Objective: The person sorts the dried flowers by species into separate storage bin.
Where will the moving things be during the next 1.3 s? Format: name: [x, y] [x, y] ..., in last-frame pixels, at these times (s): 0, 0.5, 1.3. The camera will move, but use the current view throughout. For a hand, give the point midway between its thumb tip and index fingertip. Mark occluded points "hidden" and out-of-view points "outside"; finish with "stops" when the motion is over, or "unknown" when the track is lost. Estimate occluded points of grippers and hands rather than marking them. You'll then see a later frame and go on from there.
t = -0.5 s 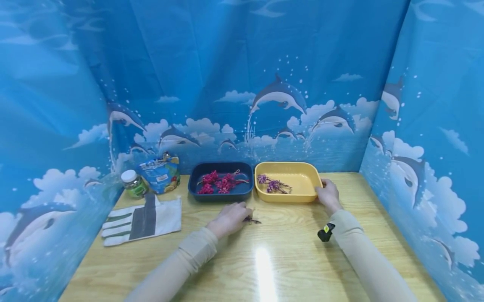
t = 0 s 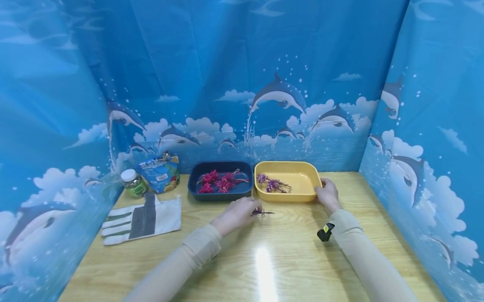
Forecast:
purple dried flower sprig: [260, 212] [272, 194] [287, 178]
left hand: [259, 215] [272, 197] [288, 182]

